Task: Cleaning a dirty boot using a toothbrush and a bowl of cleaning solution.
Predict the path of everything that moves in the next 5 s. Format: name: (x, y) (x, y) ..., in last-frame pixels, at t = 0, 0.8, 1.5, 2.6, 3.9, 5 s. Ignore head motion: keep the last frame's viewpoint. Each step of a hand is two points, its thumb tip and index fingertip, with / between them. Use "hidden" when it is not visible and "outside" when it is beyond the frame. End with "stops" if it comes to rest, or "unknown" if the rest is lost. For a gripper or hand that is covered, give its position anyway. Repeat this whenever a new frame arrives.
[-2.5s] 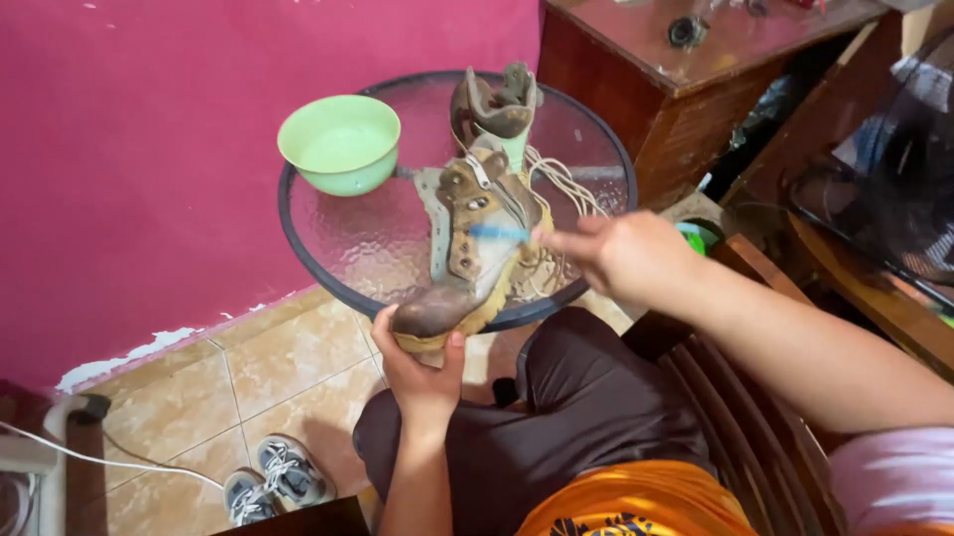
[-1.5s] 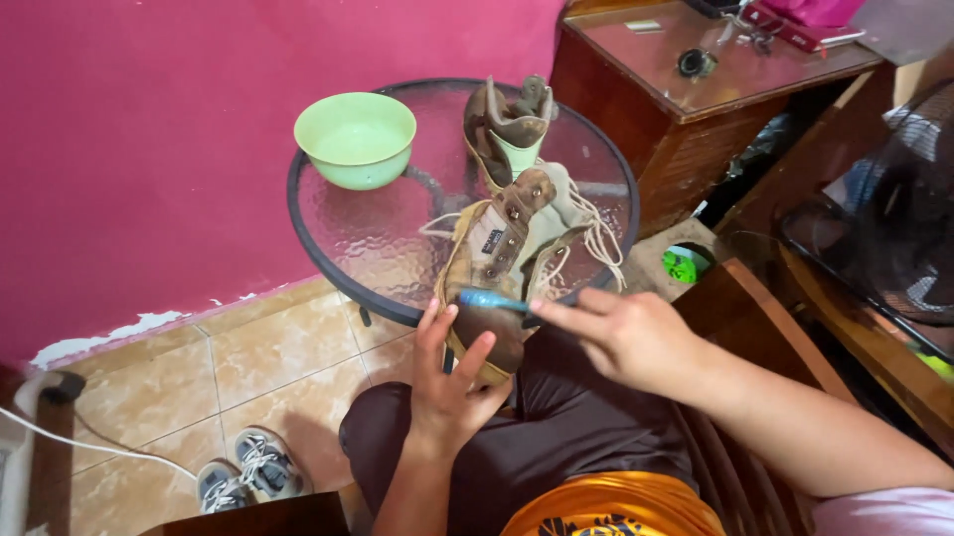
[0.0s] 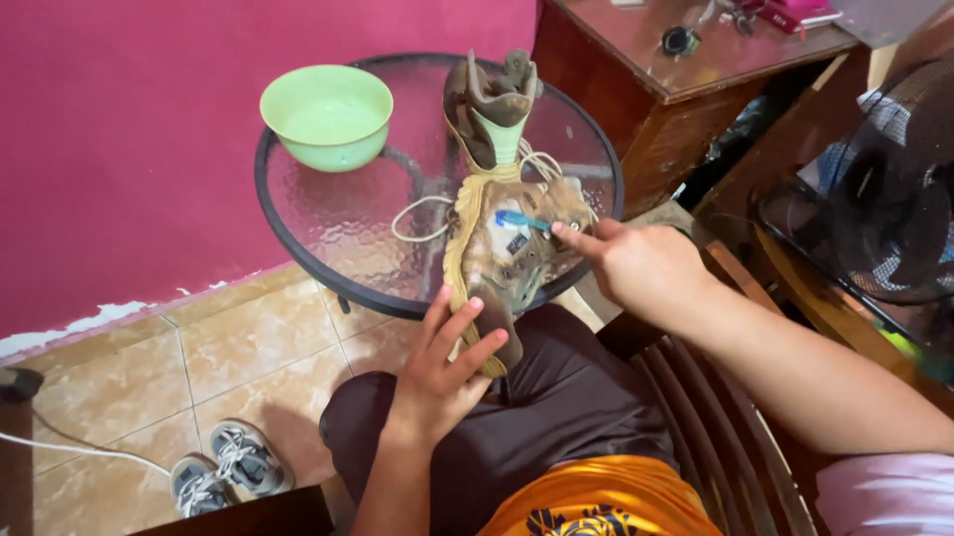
brown and green boot: (504, 256) (497, 250) (493, 252) (499, 252) (479, 249) (469, 289)
blue toothbrush: (534, 223) (508, 272) (522, 270) (548, 172) (555, 208) (456, 166)
left hand: (475, 353)/(501, 336) (481, 359)/(486, 333) (477, 358)/(482, 334) (479, 350)/(498, 337) (484, 352)/(473, 331) (456, 245)/(442, 210)
right hand: (613, 260)/(557, 230) (588, 317)/(527, 280) (581, 299)/(539, 273) (618, 174)/(570, 180) (619, 237)/(585, 213) (475, 220)/(455, 193)

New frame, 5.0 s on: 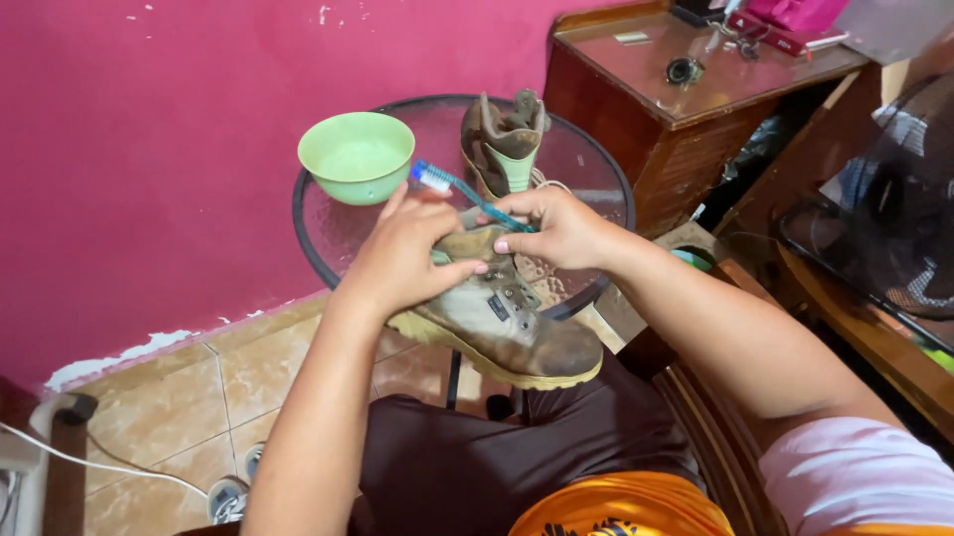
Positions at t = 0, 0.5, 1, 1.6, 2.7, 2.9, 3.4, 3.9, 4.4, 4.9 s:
brown and green boot: (489, 310) (492, 310) (482, 301) (475, 306) (470, 297) (470, 302) (465, 305) (466, 304) (481, 304) (496, 283)
blue toothbrush: (474, 198) (439, 202) (476, 287) (461, 272) (413, 122) (381, 145) (388, 162) (407, 157) (414, 150) (489, 292)
left hand: (476, 269)/(462, 238) (436, 320)/(453, 307) (439, 317)/(451, 282) (429, 327)/(438, 285) (426, 321)/(407, 342) (428, 325)/(420, 337) (423, 320)/(415, 320) (419, 316)/(418, 320) (418, 333)/(427, 314) (444, 325)/(453, 298)
right hand: (493, 246)/(474, 222) (483, 240)/(456, 227) (542, 300)/(502, 288) (520, 285)/(476, 271) (455, 133)/(437, 114) (412, 133)/(410, 140) (404, 139)/(410, 149) (437, 171)/(437, 172) (438, 169)/(431, 169) (528, 324)/(507, 296)

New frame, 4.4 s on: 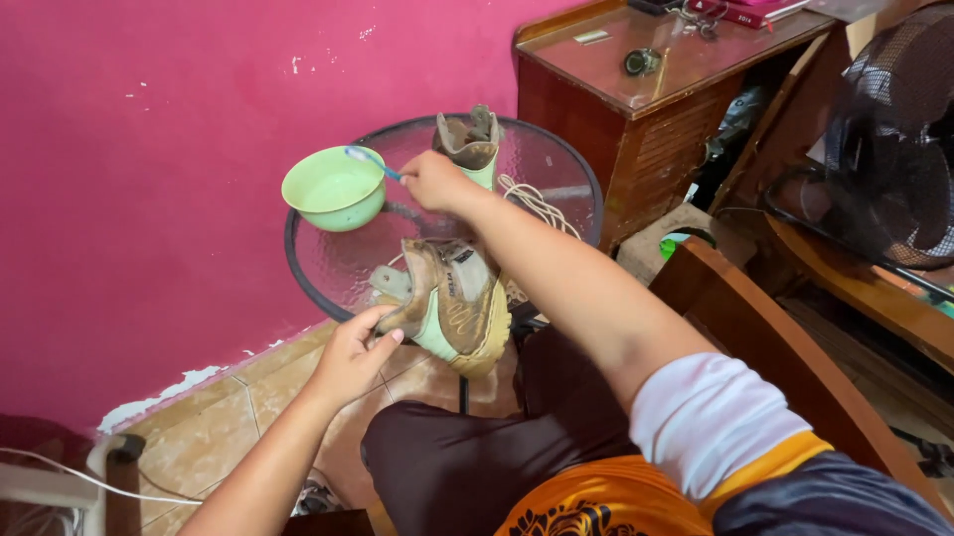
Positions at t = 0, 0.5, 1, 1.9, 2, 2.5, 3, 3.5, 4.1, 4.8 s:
brown and green boot: (455, 301) (462, 279) (456, 275) (457, 281) (453, 279) (452, 282) (463, 290) (466, 292) stops
blue toothbrush: (380, 165) (451, 287) (425, 319) (449, 330) (447, 305) (446, 296) (459, 292) (459, 284) (482, 302) (489, 346)
left hand: (397, 335)/(405, 316) (418, 324)/(424, 298) (406, 316)/(413, 285) (402, 312)/(413, 285) (404, 311)/(413, 283) (398, 311)/(411, 285) (421, 328)/(428, 305) (419, 318)/(421, 300) (412, 310)/(419, 293) (421, 314)/(426, 297)
right hand: (405, 180)/(400, 181) (491, 312)/(468, 289) (491, 333)/(455, 316) (502, 320)/(469, 317) (504, 299)/(467, 290) (508, 289)/(460, 286) (503, 287)/(468, 278) (502, 292)/(491, 291) (528, 307)/(501, 296) (521, 338)/(506, 332)

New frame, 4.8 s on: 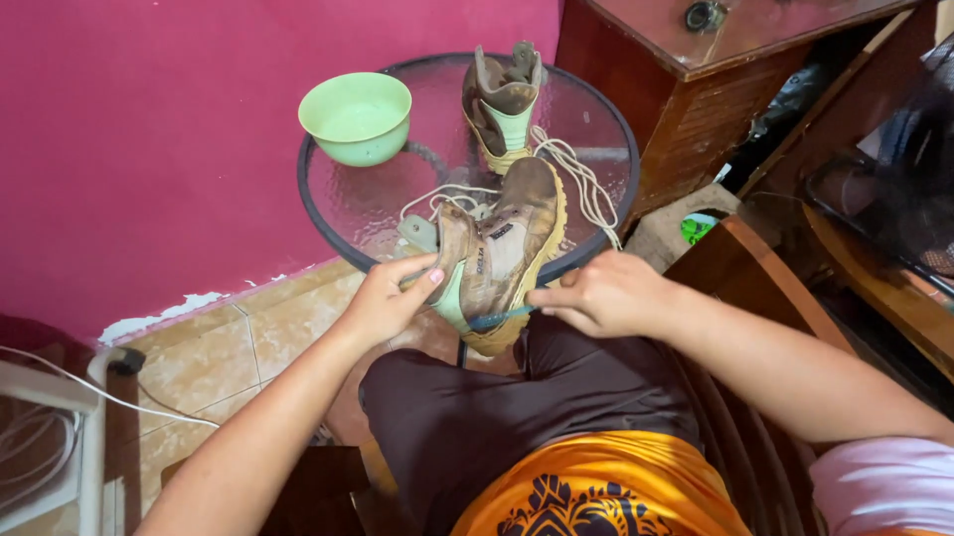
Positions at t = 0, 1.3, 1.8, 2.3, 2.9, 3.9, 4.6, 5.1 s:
blue toothbrush: (510, 314) (553, 264) (561, 251) (542, 248) (514, 248) (552, 205) (578, 203) (568, 245)
left hand: (441, 272)/(448, 255) (440, 273)/(446, 257) (434, 273)/(438, 254) (435, 274)/(442, 253) (430, 277)/(433, 255) (438, 280)/(438, 261) (429, 301)/(429, 298) (429, 305)/(427, 293)
right hand: (545, 310)/(528, 302) (594, 271)/(581, 256) (604, 262)/(584, 247) (586, 266)/(574, 255) (557, 276)/(530, 250) (600, 245)/(560, 212) (621, 239)/(589, 210) (613, 267)/(583, 247)

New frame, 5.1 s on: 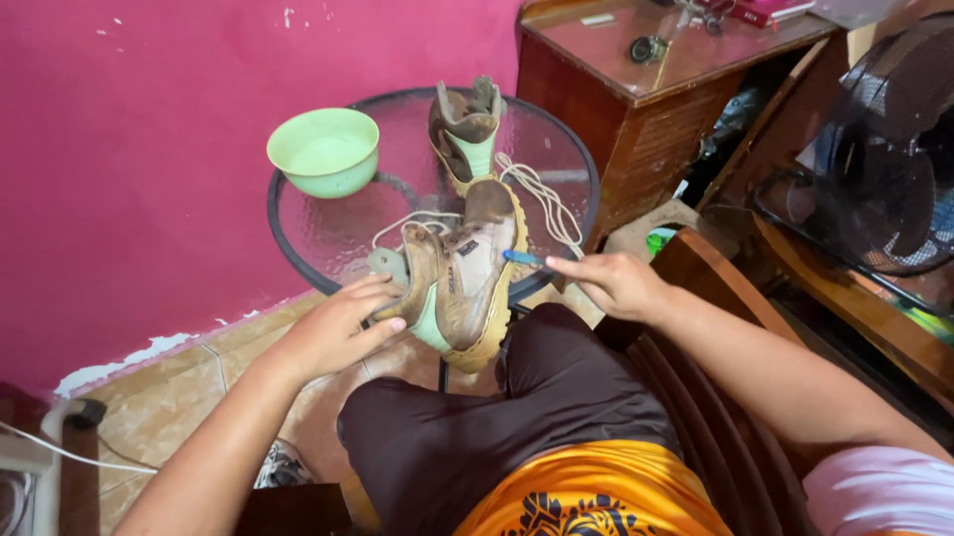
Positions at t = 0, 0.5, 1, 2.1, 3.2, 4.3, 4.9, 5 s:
brown and green boot: (462, 275) (459, 271) (465, 276) (432, 254) (420, 244) (409, 244) (393, 234) (387, 227)
blue toothbrush: (534, 261) (536, 227) (515, 284) (442, 247) (429, 267) (413, 284) (432, 288) (456, 256)
left hand: (399, 325)/(398, 313) (399, 326)/(398, 311) (400, 327)/(398, 320) (391, 260)/(409, 247) (343, 256)/(391, 218) (266, 259)/(377, 217) (307, 255)/(346, 217) (319, 257)/(338, 216)
right hand: (577, 279)/(548, 262) (575, 258)/(545, 234) (567, 297)/(531, 282) (507, 315)/(466, 270) (501, 306)/(460, 281) (479, 301)/(435, 289) (495, 303)/(455, 289) (511, 281)/(477, 265)

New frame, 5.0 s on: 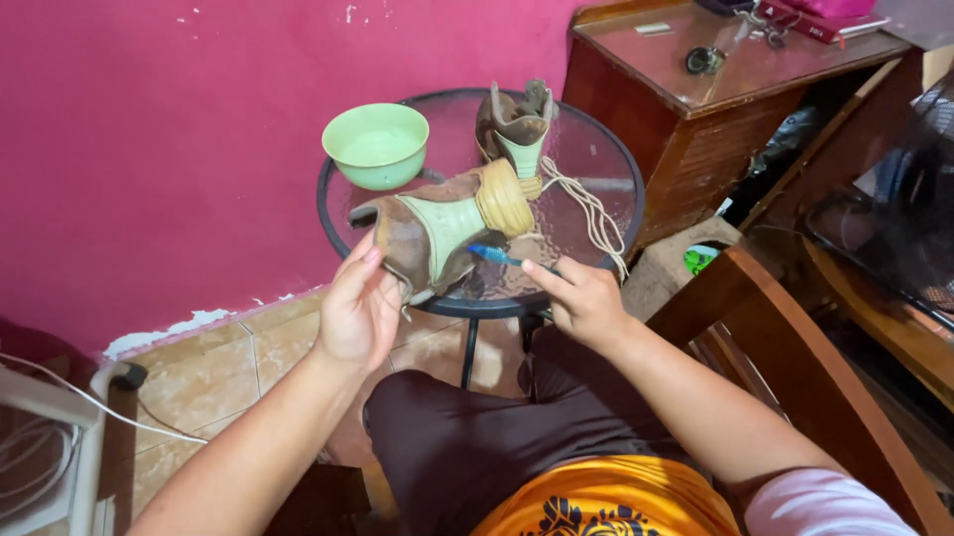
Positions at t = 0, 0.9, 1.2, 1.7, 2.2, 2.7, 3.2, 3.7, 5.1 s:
brown and green boot: (444, 223) (423, 228) (428, 227) (426, 226) (448, 255) (457, 271) (450, 263) (448, 262) (458, 268)
blue toothbrush: (504, 258) (478, 251) (486, 261) (489, 267) (506, 333) (538, 348) (550, 346) (524, 302) (467, 268)
left hand: (379, 248)/(397, 210) (380, 230)/(377, 203) (380, 231)/(376, 204) (377, 229)/(371, 200) (405, 256)/(408, 215) (423, 290)/(437, 264) (405, 281)/(417, 249) (431, 266)/(389, 250) (421, 288)/(400, 252)
right hand: (556, 286)/(525, 268) (527, 284)/(497, 267) (537, 281)/(506, 268) (546, 274)/(512, 266) (554, 334)/(526, 321) (564, 358)/(544, 338) (561, 368)/(549, 345) (550, 343)/(537, 308) (495, 304)/(478, 278)

